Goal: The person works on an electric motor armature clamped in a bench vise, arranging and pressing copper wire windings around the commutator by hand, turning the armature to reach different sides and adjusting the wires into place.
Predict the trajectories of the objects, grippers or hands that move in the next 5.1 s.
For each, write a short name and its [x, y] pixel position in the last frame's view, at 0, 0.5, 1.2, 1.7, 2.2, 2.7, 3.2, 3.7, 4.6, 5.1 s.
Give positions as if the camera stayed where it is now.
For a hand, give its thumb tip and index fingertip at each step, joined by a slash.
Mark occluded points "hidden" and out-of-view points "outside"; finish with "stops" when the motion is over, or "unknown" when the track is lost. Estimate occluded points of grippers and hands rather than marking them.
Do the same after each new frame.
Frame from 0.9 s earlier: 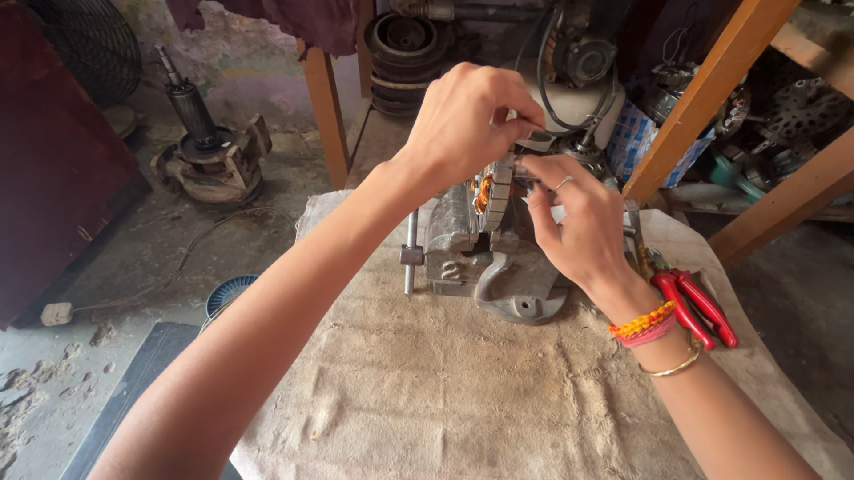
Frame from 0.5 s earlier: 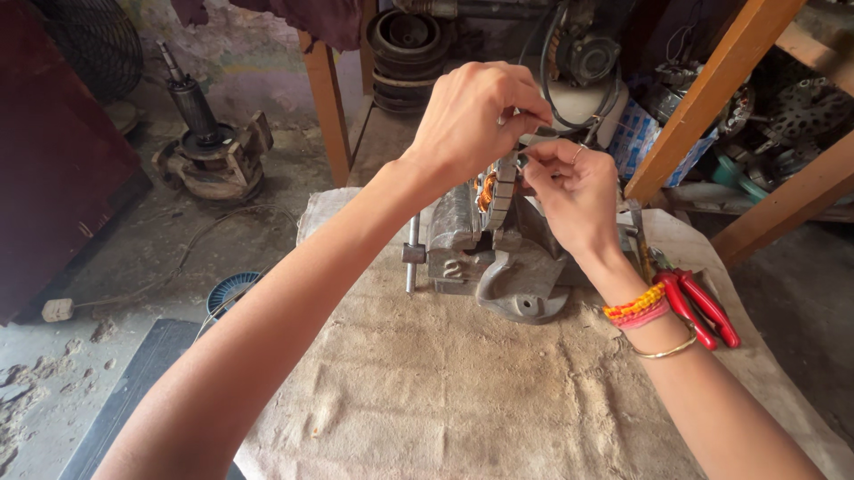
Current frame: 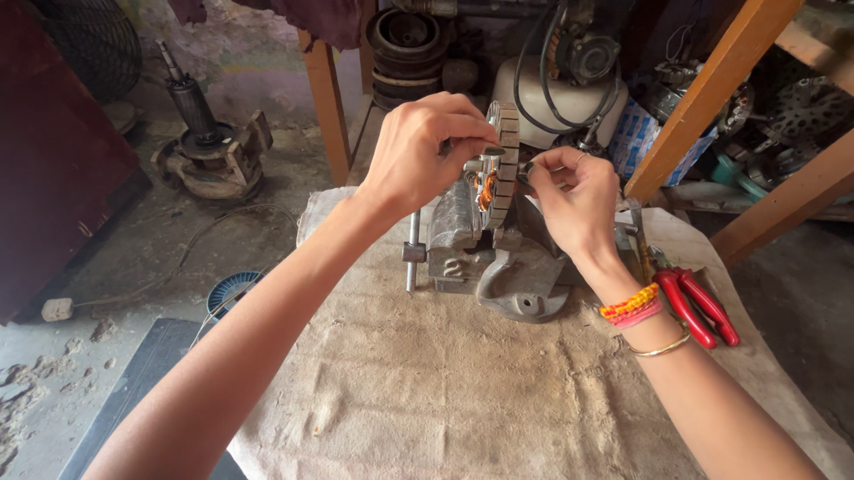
thin copper wire: [510, 155] [477, 173] [520, 176] [543, 181] [569, 184] [599, 150] [535, 149] [509, 149] [465, 174] [526, 177]
left hand: [484, 143]/[492, 136] [424, 177]/[442, 176] [451, 177]/[460, 172] [457, 178]/[472, 166] [486, 183]/[496, 140] [536, 143]/[544, 148] [537, 127]/[549, 121] [481, 138]/[491, 124] [423, 169]/[434, 160] [448, 182]/[461, 177]
right hand: [537, 167]/[531, 168] [529, 191]/[527, 162] [569, 175]/[555, 170] [601, 185]/[594, 183] [634, 183]/[621, 179] [661, 129]/[644, 135] [532, 161]/[530, 154] [533, 161]/[531, 156] [508, 229]/[494, 196] [583, 170]/[568, 173]

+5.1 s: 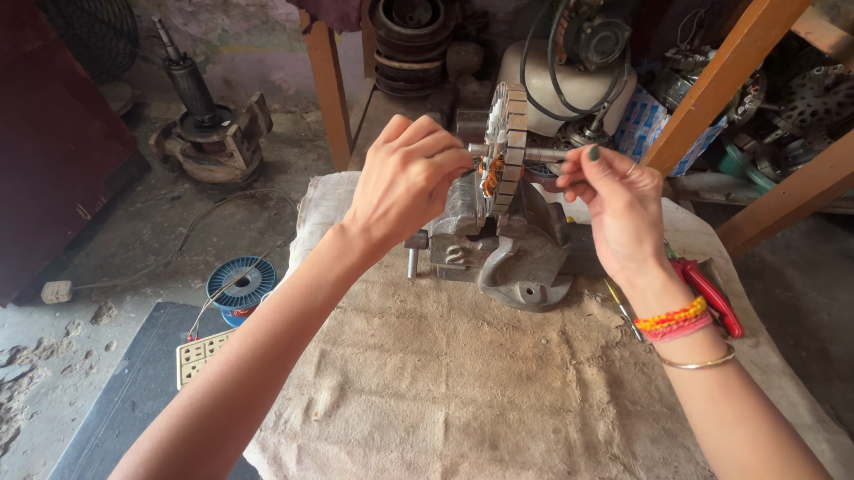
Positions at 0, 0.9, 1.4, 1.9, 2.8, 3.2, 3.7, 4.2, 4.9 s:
thin copper wire: [531, 163] [563, 152] [586, 144] [553, 139] [515, 135] [501, 135] [474, 157] [529, 172] [562, 180]
left hand: [451, 167]/[465, 162] [467, 179]/[475, 159] [512, 170]/[506, 133] [542, 125]/[556, 122] [489, 119]/[503, 108] [456, 122]/[472, 112] [419, 144]/[434, 136] [434, 165]/[444, 160] [438, 172]/[471, 121]
right hand: [590, 156]/[574, 159] [634, 130]/[612, 135] [666, 120]/[643, 128] [619, 132]/[635, 102] [536, 150]/[533, 149] [531, 147]/[528, 145] [523, 197]/[513, 182] [579, 168]/[565, 167] [638, 185]/[629, 183]

